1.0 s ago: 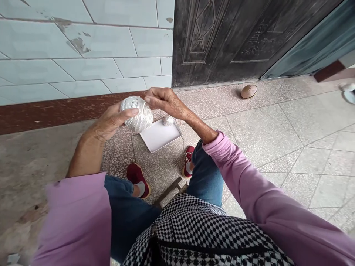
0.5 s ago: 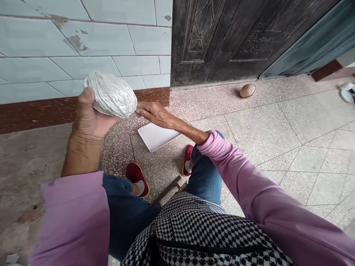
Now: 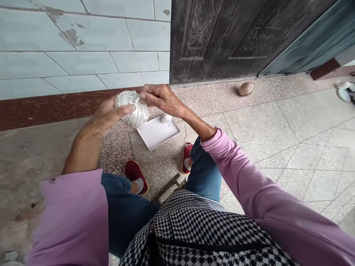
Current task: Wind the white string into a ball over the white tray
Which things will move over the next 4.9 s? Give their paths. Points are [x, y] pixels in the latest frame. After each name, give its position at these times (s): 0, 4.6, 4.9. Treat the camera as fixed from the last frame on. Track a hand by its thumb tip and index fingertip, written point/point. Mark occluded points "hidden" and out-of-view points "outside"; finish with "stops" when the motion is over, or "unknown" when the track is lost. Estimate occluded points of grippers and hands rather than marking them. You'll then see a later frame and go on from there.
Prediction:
white string ball: [132, 109] [126, 110] [138, 116]
left hand: [137, 107]/[135, 104] [132, 107]/[123, 102] [130, 105]/[143, 105]

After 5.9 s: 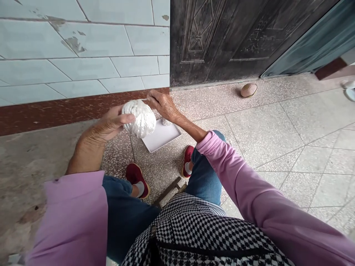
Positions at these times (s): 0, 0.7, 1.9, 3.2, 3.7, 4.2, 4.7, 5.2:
white string ball: [139, 118] [135, 113] [120, 105] [153, 138] [168, 129] stops
loose length of white string: hidden hidden hidden [220, 79] [171, 88] [150, 102] [127, 99] [135, 113]
left hand: [138, 119]/[142, 112] [140, 111]/[133, 105] [124, 94]/[109, 96] [157, 141]/[149, 135] [159, 111]/[157, 116] [158, 113]/[156, 117] [134, 106]/[129, 113] [143, 104]/[141, 110]
right hand: [145, 98]/[147, 103] [135, 106]/[142, 114] [127, 110]/[142, 121] [224, 72]/[226, 98] [174, 68]/[172, 92] [139, 83]/[140, 96] [150, 82]/[152, 91] [146, 94]/[148, 108]

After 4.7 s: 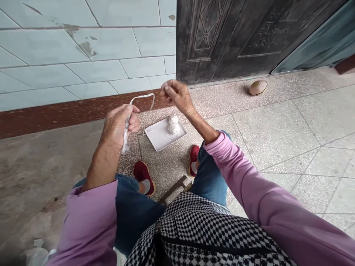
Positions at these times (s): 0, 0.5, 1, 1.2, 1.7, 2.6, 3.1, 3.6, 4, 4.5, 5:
loose length of white string: [135, 99] [142, 112] [142, 111] [147, 112] [132, 108] [139, 104] [137, 106] [139, 115] [150, 118] [142, 117] [121, 109]
left hand: [141, 106]/[136, 113] [150, 104]/[148, 110] [146, 102]/[146, 108] [150, 105]/[150, 105] [137, 100]/[123, 86] [143, 99]/[145, 105] [138, 98]/[138, 105] unknown
right hand: [156, 82]/[158, 90] [152, 94]/[154, 107] [151, 99]/[155, 107] [149, 99]/[154, 108] [143, 132]/[149, 137] [139, 109]/[142, 122] [136, 114]/[141, 125] [136, 120]/[145, 123] [146, 100]/[156, 107] [139, 102]/[153, 109] [138, 139]/[142, 144]

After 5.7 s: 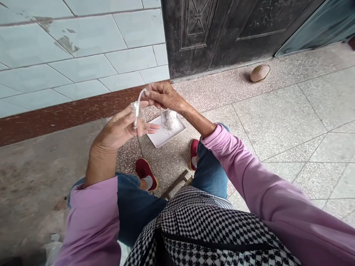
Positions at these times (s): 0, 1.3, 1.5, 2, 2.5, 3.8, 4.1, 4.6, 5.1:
loose length of white string: [136, 111] [125, 98] [120, 104] [99, 109] [141, 114] [138, 115] [133, 119] [101, 107] [140, 121]
left hand: [133, 113]/[147, 106] [110, 92]/[115, 102] [101, 89]/[105, 98] [74, 92]/[90, 101] [144, 116]/[146, 118] [145, 119]/[147, 123] [135, 125]/[139, 127] [102, 105]/[106, 102] [144, 126]/[146, 122]
right hand: [141, 93]/[145, 98] [134, 91]/[145, 102] [129, 101]/[140, 112] [143, 142]/[145, 144] [140, 86]/[146, 97] [137, 98]/[147, 109] [150, 81]/[161, 97] [145, 155]/[152, 162] [147, 80]/[158, 97]

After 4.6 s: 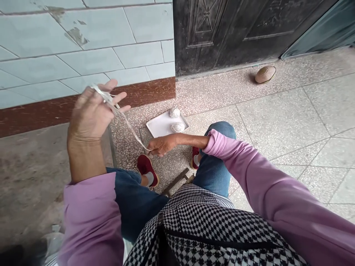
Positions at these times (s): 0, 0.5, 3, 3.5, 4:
loose length of white string: [108, 100] [146, 116] [137, 112] [111, 98] [146, 115]
left hand: [111, 98]/[113, 96] [149, 121]/[151, 118] [135, 108]/[139, 106] [109, 97]/[114, 90] [154, 122]/[154, 122]
right hand: [148, 151]/[155, 158] [154, 76]/[164, 93] [144, 89]/[151, 101] [139, 144]/[141, 154] [159, 66]/[169, 94]

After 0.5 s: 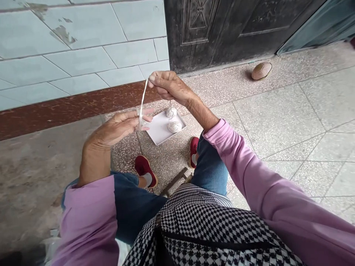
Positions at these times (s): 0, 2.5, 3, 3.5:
loose length of white string: [140, 117] [131, 114] [102, 100] [141, 117]
left hand: [144, 123]/[146, 119] [127, 110]/[132, 108] [99, 99]/[106, 91] [149, 124]/[149, 123]
right hand: [147, 75]/[158, 92] [138, 89]/[146, 101] [135, 145]/[137, 156] [152, 65]/[163, 94]

